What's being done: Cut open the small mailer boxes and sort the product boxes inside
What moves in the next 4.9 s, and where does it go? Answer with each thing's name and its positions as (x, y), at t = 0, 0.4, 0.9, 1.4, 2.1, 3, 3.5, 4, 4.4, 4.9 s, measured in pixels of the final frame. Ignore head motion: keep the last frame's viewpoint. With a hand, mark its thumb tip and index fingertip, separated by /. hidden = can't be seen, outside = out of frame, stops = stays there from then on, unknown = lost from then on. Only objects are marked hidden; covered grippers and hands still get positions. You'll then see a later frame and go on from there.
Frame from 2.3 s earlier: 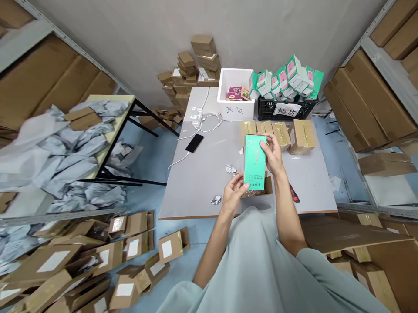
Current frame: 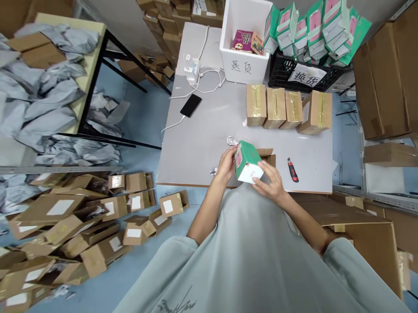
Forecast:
green and pink product box: (248, 163) (260, 142) (250, 155) (261, 157) (252, 144) (250, 156) (243, 181) (256, 147) (263, 145) (260, 148)
left hand: (237, 149)/(238, 147) (248, 161)/(244, 153) (257, 143)/(253, 140) (252, 155)/(253, 155) (261, 167)/(244, 147) (232, 151)/(236, 151) (272, 141)/(268, 142) (259, 145)/(256, 139) (265, 141)/(258, 134) (252, 143)/(260, 148)
right hand: (250, 182)/(253, 178) (276, 131)/(280, 129) (256, 148)/(252, 161) (272, 141)/(269, 143) (261, 136)/(268, 121) (253, 169)/(257, 159) (257, 159)/(262, 160) (266, 147)/(267, 151) (265, 148)/(264, 149) (286, 130)/(285, 136)

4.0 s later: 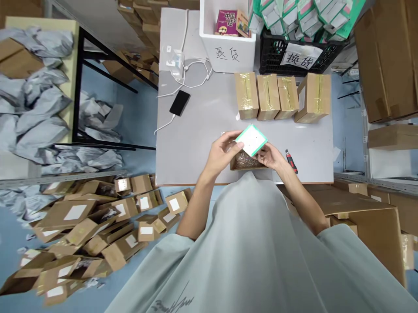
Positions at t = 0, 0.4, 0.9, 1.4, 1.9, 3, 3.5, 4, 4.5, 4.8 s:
green and pink product box: (251, 141) (258, 138) (255, 142) (244, 129) (258, 78) (242, 21) stops
small crumpled label scrap: (209, 169) (209, 169) (209, 169) (209, 169) (209, 169) (209, 169) (206, 167) (203, 165) (201, 163) (203, 156)
crumpled white label scrap: (224, 136) (224, 136) (224, 136) (224, 136) (224, 136) (224, 136) (224, 136) (220, 134) (217, 151) (215, 151)
left hand: (244, 142)/(243, 135) (252, 136)/(246, 128) (241, 139)/(251, 143) (247, 138)/(242, 137) (267, 75)/(257, 75) (231, 133)/(226, 139) (212, 158)/(211, 157) (217, 167)/(217, 162) (203, 163)/(200, 160) (203, 157)/(202, 151)
right hand: (259, 141)/(260, 145) (259, 142)/(258, 144) (278, 122)/(278, 128) (261, 137)/(259, 129) (279, 78)/(274, 76) (252, 127)/(249, 128) (230, 149)/(230, 146) (218, 145)/(219, 139) (215, 153)/(217, 152) (210, 162)/(208, 158)

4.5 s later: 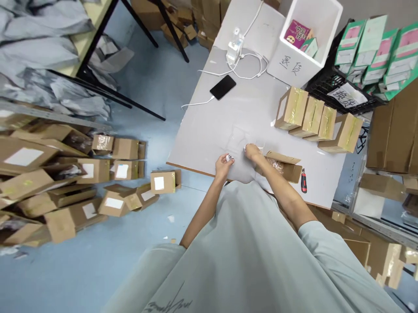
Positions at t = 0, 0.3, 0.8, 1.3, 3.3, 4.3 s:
open mailer box with bubble wrap: (282, 168) (282, 168) (282, 168) (275, 165) outside hidden
small crumpled label scrap: (229, 157) (250, 155) (277, 165) hidden hidden hidden
crumpled white label scrap: (245, 150) (261, 154) (284, 168) hidden hidden hidden
left hand: (235, 159)/(229, 154) (257, 158)/(249, 150) (270, 161)/(264, 154) (257, 161)/(258, 163) outside (210, 210)/(210, 207)
right hand: (246, 152)/(245, 150) (258, 164)/(254, 159) (305, 175)/(299, 172) (291, 167)/(283, 165) outside (214, 228)/(210, 210)

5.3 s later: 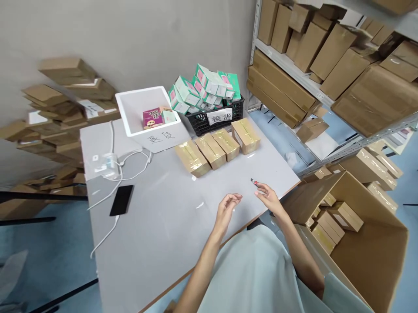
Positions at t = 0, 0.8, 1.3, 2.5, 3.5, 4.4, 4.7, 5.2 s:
larger taped mailer box with white label: (246, 136) (245, 132) (253, 158) (210, 213) (210, 209) (216, 210) (214, 209) (211, 205)
left hand: (239, 199)/(237, 201) (241, 164)/(240, 172) (224, 181)/(224, 187) (198, 226)/(196, 223) (196, 232)/(193, 227) (205, 236)/(201, 226) (202, 231)/(200, 224) (195, 226)/(198, 225)
right hand: (254, 192)/(255, 184) (237, 143)/(251, 133) (257, 178)/(266, 158) (229, 210)/(231, 205) (232, 205)/(232, 197) (238, 208)/(234, 202) (234, 206)/(233, 199) (234, 201)/(234, 198)

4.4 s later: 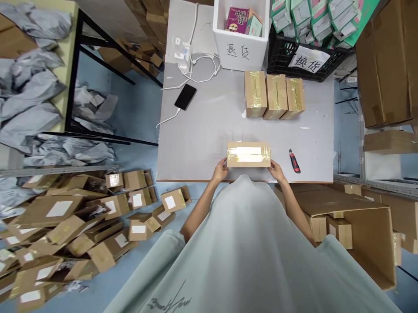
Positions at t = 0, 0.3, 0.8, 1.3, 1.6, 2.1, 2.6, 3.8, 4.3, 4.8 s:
larger taped mailer box with white label: (249, 155) (250, 153) (248, 148) (248, 146) (249, 152) (248, 151) (250, 150) (251, 153) (258, 150) (248, 154)
left hand: (230, 167)/(230, 158) (232, 162)/(231, 156) (228, 155)/(228, 155) (223, 152)/(225, 150) (220, 148)/(223, 147) (223, 154)/(226, 154) (226, 152)/(229, 155) (227, 152)/(229, 154) (240, 152)/(238, 153) (229, 155)/(227, 152)
right hand: (266, 166)/(264, 159) (267, 162)/(266, 156) (267, 158)/(265, 156) (270, 156)/(268, 151) (271, 154)/(269, 148) (270, 157)/(270, 153) (266, 159)/(264, 151) (269, 154)/(268, 152) (275, 152)/(276, 148) (270, 155)/(265, 153)

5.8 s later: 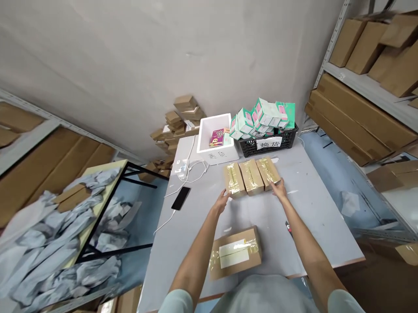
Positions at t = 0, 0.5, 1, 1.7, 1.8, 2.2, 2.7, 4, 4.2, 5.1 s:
larger taped mailer box with white label: (235, 252) (235, 252) (235, 252) (243, 247) (242, 249) (241, 250) (242, 248) (239, 246) (240, 246) (245, 245)
small taped mailer box: (234, 180) (245, 177) (252, 174) stops
small taped mailer box: (251, 177) (263, 175) (269, 173) stops
small taped mailer box: (268, 172) (280, 172) (286, 171) stops
red and black utility knife: (289, 228) (289, 228) (289, 228) (275, 224) (268, 230) (237, 256) (232, 261) (272, 233) (276, 235) (280, 235)
left hand: (236, 187)/(228, 187) (245, 190)/(239, 186) (252, 196)/(248, 191) (230, 256)/(222, 235) (231, 258)/(223, 234) (229, 273)/(225, 234) (233, 267)/(226, 234) (227, 264)/(222, 233) (226, 261)/(222, 234) (232, 245)/(223, 232)
right hand: (269, 179)/(276, 174) (280, 183)/(288, 181) (284, 203)/(294, 197) (274, 225)/(273, 217) unknown

